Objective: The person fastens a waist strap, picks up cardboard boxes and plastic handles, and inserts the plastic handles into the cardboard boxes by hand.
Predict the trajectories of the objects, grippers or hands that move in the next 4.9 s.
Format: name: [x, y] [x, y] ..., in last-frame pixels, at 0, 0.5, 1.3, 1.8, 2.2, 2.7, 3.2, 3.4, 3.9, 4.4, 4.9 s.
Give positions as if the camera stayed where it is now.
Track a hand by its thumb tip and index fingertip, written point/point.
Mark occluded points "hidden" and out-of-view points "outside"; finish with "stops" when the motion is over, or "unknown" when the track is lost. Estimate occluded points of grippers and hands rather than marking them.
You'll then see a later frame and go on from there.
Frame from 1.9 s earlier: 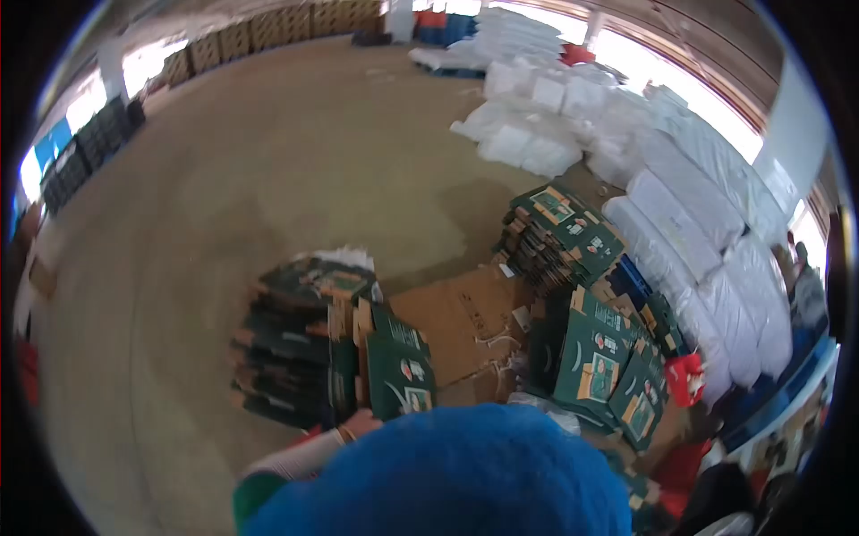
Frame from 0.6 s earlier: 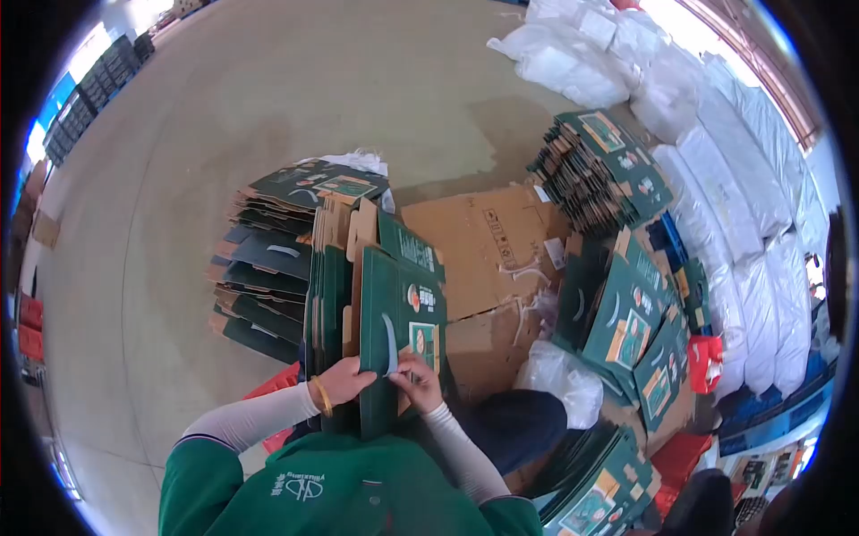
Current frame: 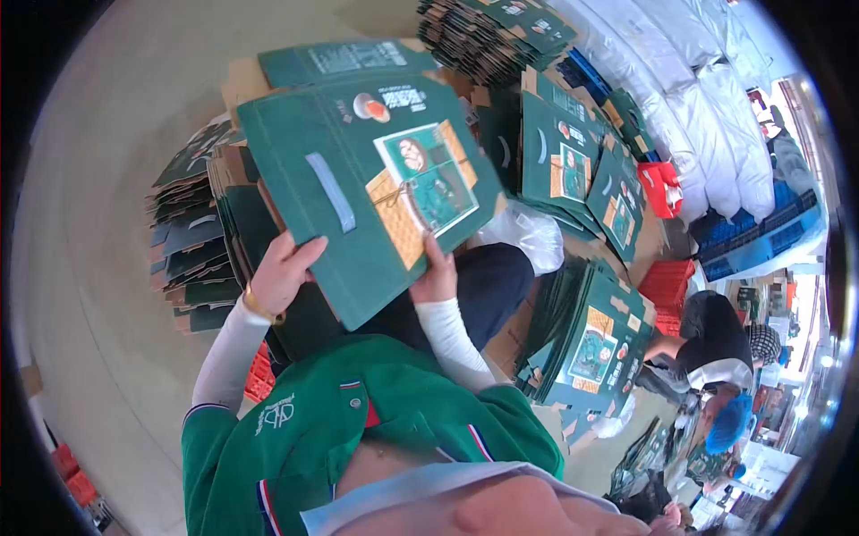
flat green cardboard box: [365, 174] [564, 142] [555, 163] stops
white plastic handle: [330, 192] [540, 138] [537, 163] stops
left hand: [313, 241]/[324, 227] [214, 206]/[230, 191] unknown
right hand: [435, 237]/[429, 221] [577, 205]/[579, 197] [762, 272]/[767, 197] unknown

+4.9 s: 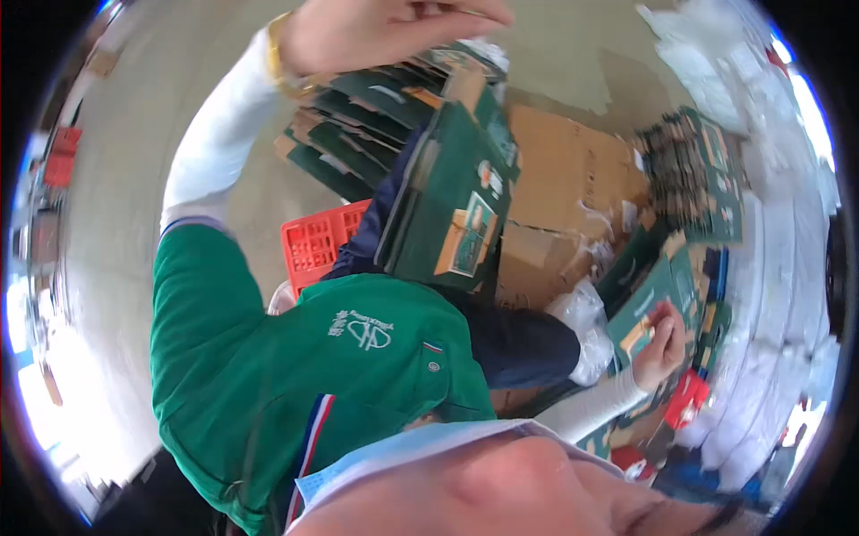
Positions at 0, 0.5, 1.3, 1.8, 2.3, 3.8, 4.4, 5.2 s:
stack of flat green boxes: [436, 194] [436, 194] [436, 194] [436, 194] [436, 194] [460, 181] [477, 163] [461, 181]
flat green cardboard box: [459, 194] [459, 194] [459, 194] [459, 194] [459, 194] [481, 177] [505, 158] [490, 167]
left hand: [483, 26]/[508, 18] [489, 38]/[518, 36] [535, 80]/[564, 78] [522, 89]/[549, 83] [558, 56]/[576, 47] [480, 134]/[470, 132] [514, 100]/[521, 104] [472, 122]/[474, 125]
right hand: [669, 318]/[664, 304] [680, 333]/[675, 315] [659, 338]/[653, 322] [647, 318]/[643, 305] [645, 292]/[639, 278] [464, 248]/[455, 239] [485, 248]/[477, 244] [480, 253]/[453, 245]

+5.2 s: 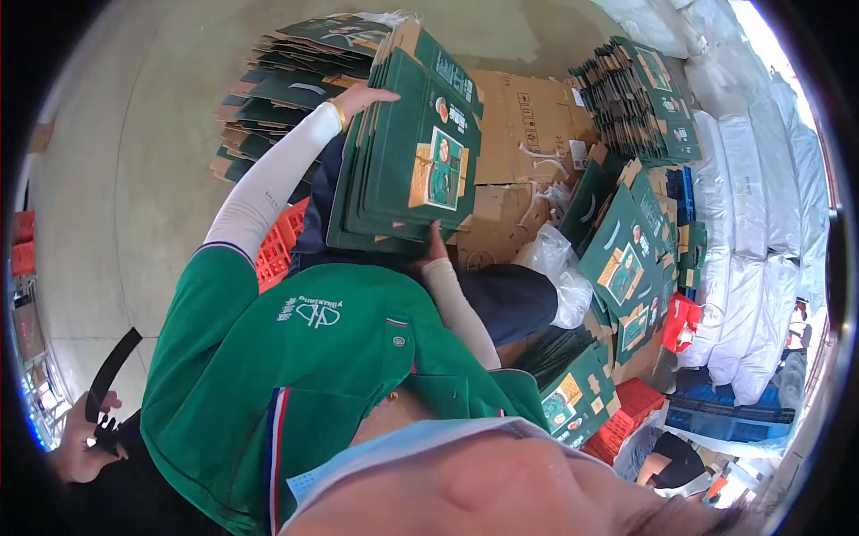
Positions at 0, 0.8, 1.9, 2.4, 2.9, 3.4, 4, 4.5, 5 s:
flat green cardboard box: [427, 134] [423, 126] [421, 150] stops
left hand: [395, 94]/[399, 97] [372, 69]/[355, 75] [224, 111]/[239, 88] [246, 102]/[274, 75] [297, 220]/[299, 213] [303, 218]/[315, 223] [334, 209]/[333, 211] [282, 233]/[302, 248] [345, 266]/[357, 274]
right hand: [437, 220]/[409, 219] [444, 230]/[433, 236] [564, 226]/[559, 223] [648, 260]/[660, 254] [666, 353]/[665, 341] [470, 259]/[461, 274] [529, 192]/[517, 197] [598, 210]/[578, 217] [673, 344]/[661, 358]

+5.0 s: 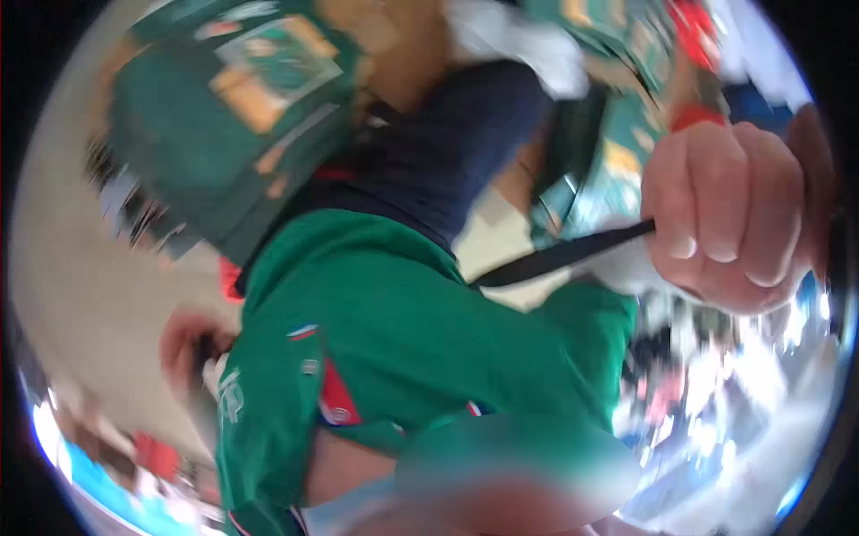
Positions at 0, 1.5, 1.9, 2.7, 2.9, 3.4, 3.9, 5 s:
left hand: [222, 351]/[249, 320] [258, 233]/[278, 223] [239, 222]/[270, 222] [254, 224]/[260, 211] [241, 232]/[255, 206] [166, 330]/[173, 303] [176, 284]/[194, 254] [297, 243]/[313, 222]
right hand: [821, 256]/[790, 286] [445, 244]/[439, 232] [461, 225]/[451, 210] [443, 259]/[429, 221] [447, 245]/[430, 215] [511, 284]/[504, 296] [404, 205]/[399, 208] [336, 237]/[338, 241]

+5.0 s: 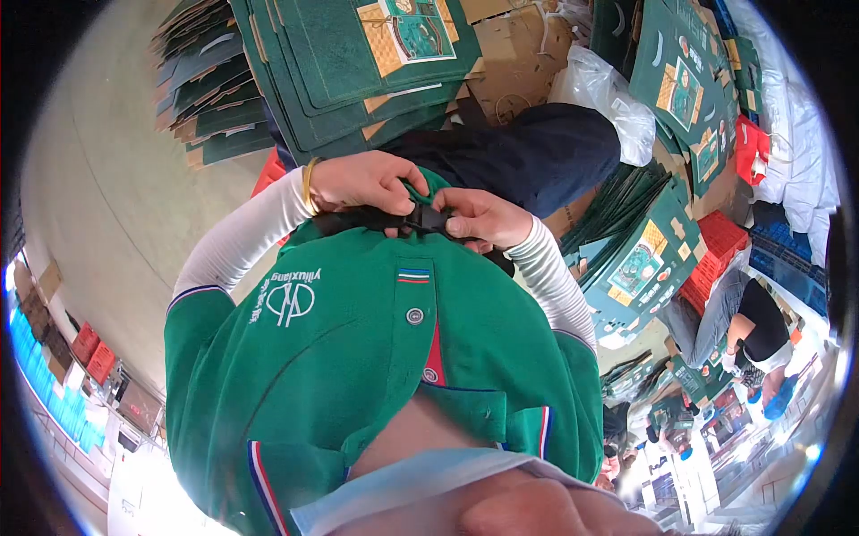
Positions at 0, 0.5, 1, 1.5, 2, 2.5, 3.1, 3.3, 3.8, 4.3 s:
stack of flat green boxes: [356, 80] [356, 80] [337, 41] [337, 52] [283, 4] stops
flat green cardboard box: [378, 43] [378, 43] outside [404, 13] [412, 31] [428, 36] [420, 43] [430, 40] [412, 49] [420, 48]
left hand: [409, 207]/[422, 196] [331, 133]/[330, 113] [260, 8]/outside outside outside outside outside outside outside outside
right hand: [446, 221]/[438, 225] [449, 219]/[445, 201] [277, 38]/outside [301, 55]/[346, 5] [597, 58]/[599, 56] [621, 119]/[625, 121] [624, 121]/[630, 121] [623, 123]/[628, 117] [605, 114]/[613, 112] [627, 115]/[635, 118]

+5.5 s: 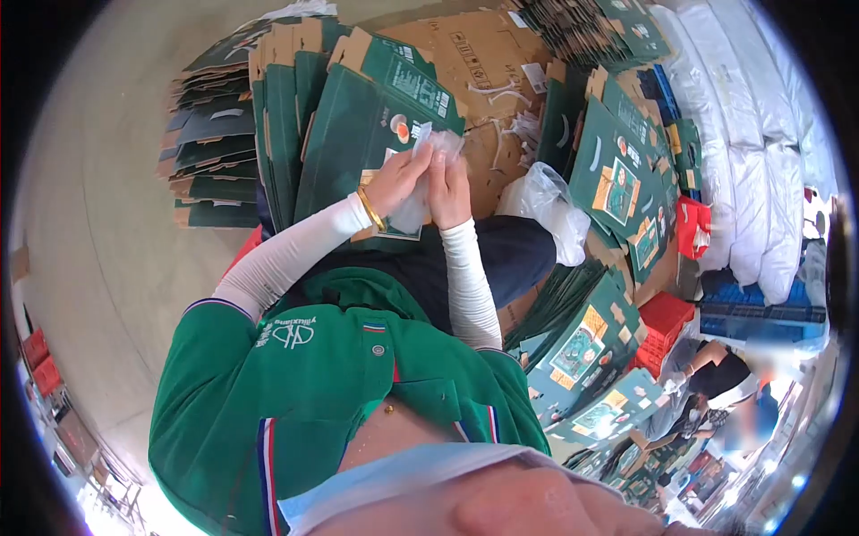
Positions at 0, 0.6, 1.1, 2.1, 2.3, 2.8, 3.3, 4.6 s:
flat green cardboard box: [376, 134] [376, 134] [376, 134] [376, 134] [376, 134] [376, 134] [376, 134] [402, 157]
bunch of white plastic handles: [421, 174] [381, 167] [381, 153] [283, 93] [322, 116] [317, 168] [269, 115] [338, 115]
white plastic handle: hidden [418, 169] [414, 150] [494, 133] [404, 133] [369, 168] [352, 75] [417, 131]
left hand: [428, 148]/[445, 154] [407, 146]/[415, 149] [402, 153]/[404, 149] [307, 75]/[316, 77] [350, 89]/[364, 103] [355, 165]/[351, 177] [291, 94]/[299, 100] [371, 115]/[364, 121]
right hand: [439, 156]/[437, 141] [434, 155]/[431, 141] [434, 146]/[426, 151] [485, 150]/[489, 150] [441, 148]/[442, 134] [388, 178]/[385, 162] [355, 76]/[355, 80] [421, 127]/[417, 124]

